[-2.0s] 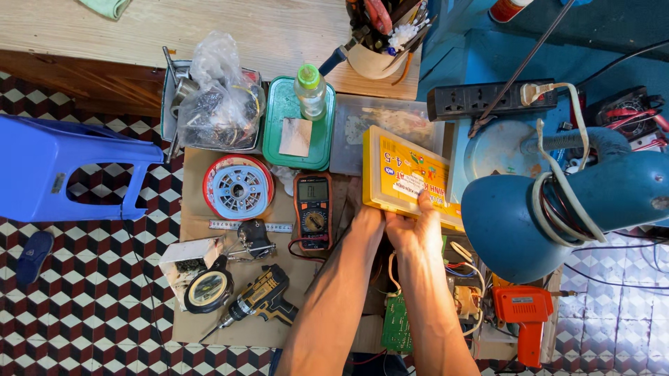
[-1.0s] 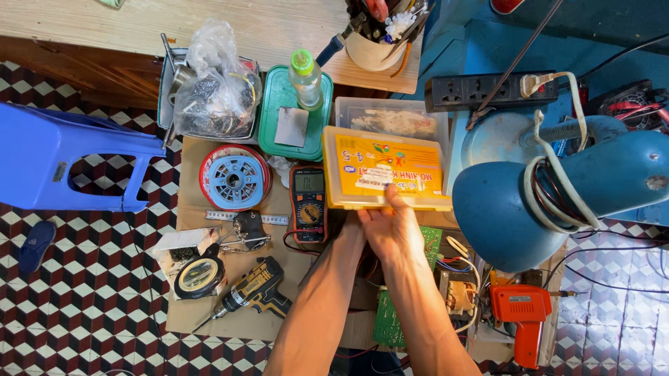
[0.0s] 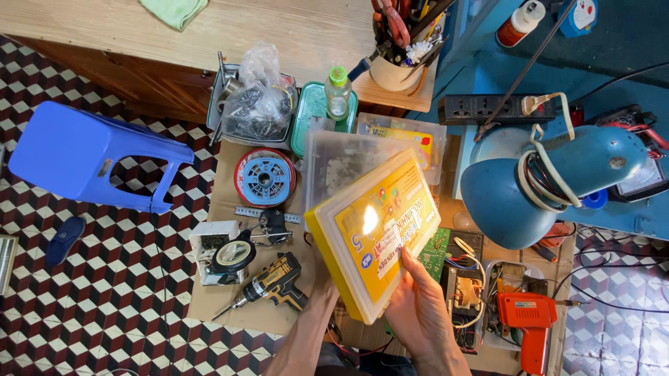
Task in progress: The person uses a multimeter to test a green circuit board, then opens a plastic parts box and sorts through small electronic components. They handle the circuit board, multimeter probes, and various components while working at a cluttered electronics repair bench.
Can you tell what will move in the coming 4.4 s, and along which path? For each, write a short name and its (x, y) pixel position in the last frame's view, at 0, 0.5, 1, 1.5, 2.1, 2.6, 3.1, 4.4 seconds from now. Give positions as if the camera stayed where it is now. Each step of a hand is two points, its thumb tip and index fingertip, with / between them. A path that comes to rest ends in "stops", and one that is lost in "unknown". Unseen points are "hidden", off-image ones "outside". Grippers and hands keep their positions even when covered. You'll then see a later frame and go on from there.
yellow plastic box with printed label: (376, 232) (388, 156) (406, 153) (399, 146) stops
clear plastic parts box with hinged lid: (355, 178) (302, 225) (305, 246) (309, 255) (452, 350) (476, 302) (477, 304) (485, 316)
left hand: (349, 230)/(346, 213) (303, 263)/(290, 248) (298, 282)/(285, 267) (272, 293)/(265, 267) (434, 331)/(416, 292) (421, 321)/(404, 282) (422, 323)/(407, 281) (433, 346)/(410, 297)
right hand: (409, 254)/(394, 237) (395, 180)/(392, 172) (400, 158)/(395, 157) (349, 208)/(346, 214) outside/(455, 358) (508, 366)/(482, 344) (490, 355)/(479, 344) (502, 360)/(493, 346)

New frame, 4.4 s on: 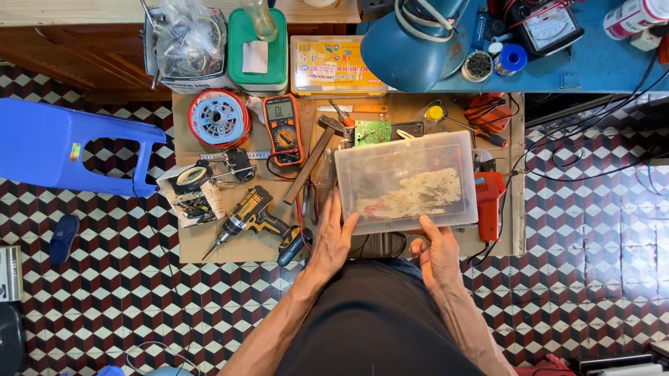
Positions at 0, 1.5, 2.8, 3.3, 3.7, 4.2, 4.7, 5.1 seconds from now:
clear plastic parts box with hinged lid: (406, 183) (417, 183) (438, 217) (287, 221) (303, 199) (294, 187) (308, 175) (315, 159)
left hand: (358, 216)/(334, 182) (420, 235)/(439, 205) (402, 161)/(413, 139) (177, 202)/(100, 194) (253, 221)/(274, 217) (276, 230)/(278, 221) (294, 224)/(297, 210) (297, 201)/(309, 191)
right hand: (425, 217)/(423, 213) (482, 217)/(446, 201) (467, 271)/(460, 270) (364, 260)/(357, 253) (378, 231)/(375, 228) (387, 160)/(387, 159) (400, 168)/(400, 158) (401, 183)/(404, 166)

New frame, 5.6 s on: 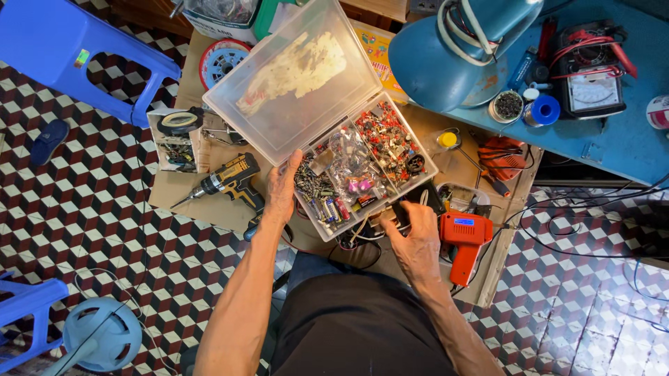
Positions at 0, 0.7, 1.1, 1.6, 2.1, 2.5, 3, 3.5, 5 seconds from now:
clear plastic parts box with hinged lid: (334, 134) (350, 120) (358, 115) (354, 115) (359, 112) (360, 110) (357, 111) (358, 112) (357, 104)
small clear bag with pink components: (350, 167) (350, 167) (350, 167) (350, 167) (373, 122) (401, 138) (414, 123) stops
small tan packet: (321, 163) (321, 163) (321, 163) (321, 163) (321, 163) (321, 163) (321, 163) (318, 101) hidden
left hand: (295, 156)/(297, 152) (306, 147)/(308, 142) (318, 128)/(320, 127) (302, 124)/(314, 123) (318, 155)/(315, 132) stops
right hand: (384, 222)/(402, 204) (409, 204)/(424, 188) (411, 198)/(426, 184) (400, 191)/(420, 177) (369, 141)/(379, 128) (412, 132)/(417, 135) (427, 113)/(430, 103) (356, 143)/(353, 121) (345, 158)/(342, 142)

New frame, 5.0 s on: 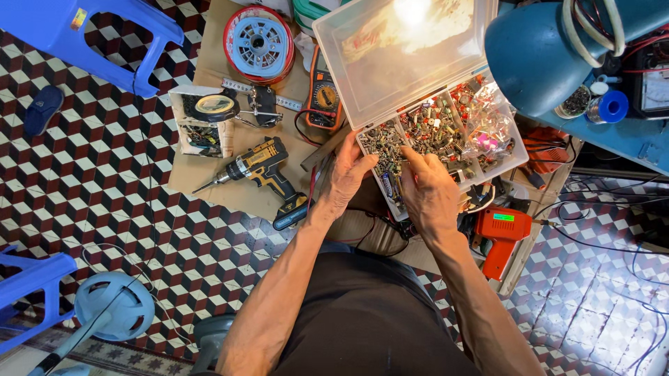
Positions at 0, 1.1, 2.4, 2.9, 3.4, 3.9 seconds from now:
right hand: (405, 166)/(404, 149) (400, 167)/(401, 160) (416, 170)/(412, 158) (405, 184)/(401, 170) (402, 175)/(403, 153) (407, 191)/(406, 180)

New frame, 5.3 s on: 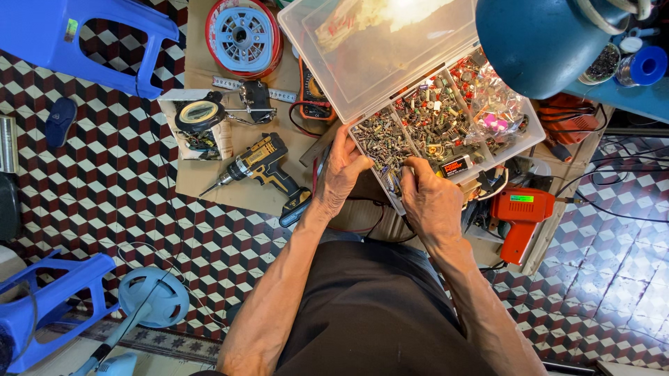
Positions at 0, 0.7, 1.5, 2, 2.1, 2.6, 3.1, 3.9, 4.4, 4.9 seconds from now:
tiny electronic component: hidden hidden (416, 170) (445, 134) (450, 128) (467, 126) (462, 114) (467, 114) stops
right hand: (405, 170)/(407, 163) (397, 163)/(403, 155) (415, 175)/(417, 175) (461, 140)/(457, 136) (465, 136)/(464, 136) (477, 125)/(486, 123) (468, 122)/(468, 112) (474, 122)/(473, 115) stops

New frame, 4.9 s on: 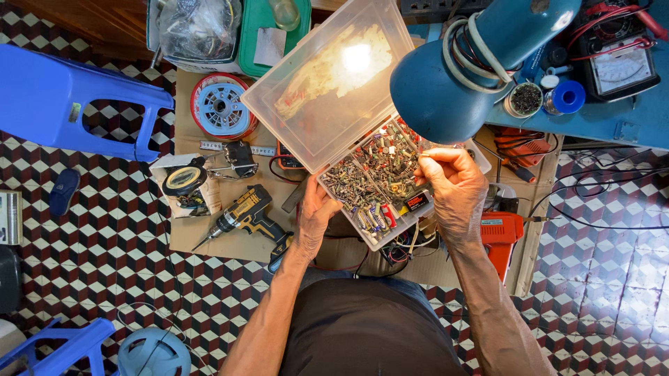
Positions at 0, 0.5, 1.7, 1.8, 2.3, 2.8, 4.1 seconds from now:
tiny electronic component: (420, 156) (420, 156) (378, 187) (365, 189) hidden hidden hidden
right hand: (425, 162)/(427, 157) (426, 161)/(427, 160) (380, 191)/(381, 188) (369, 195)/(367, 188) (392, 214)/(387, 203) (369, 213)/(364, 183) (362, 209)/(360, 193)

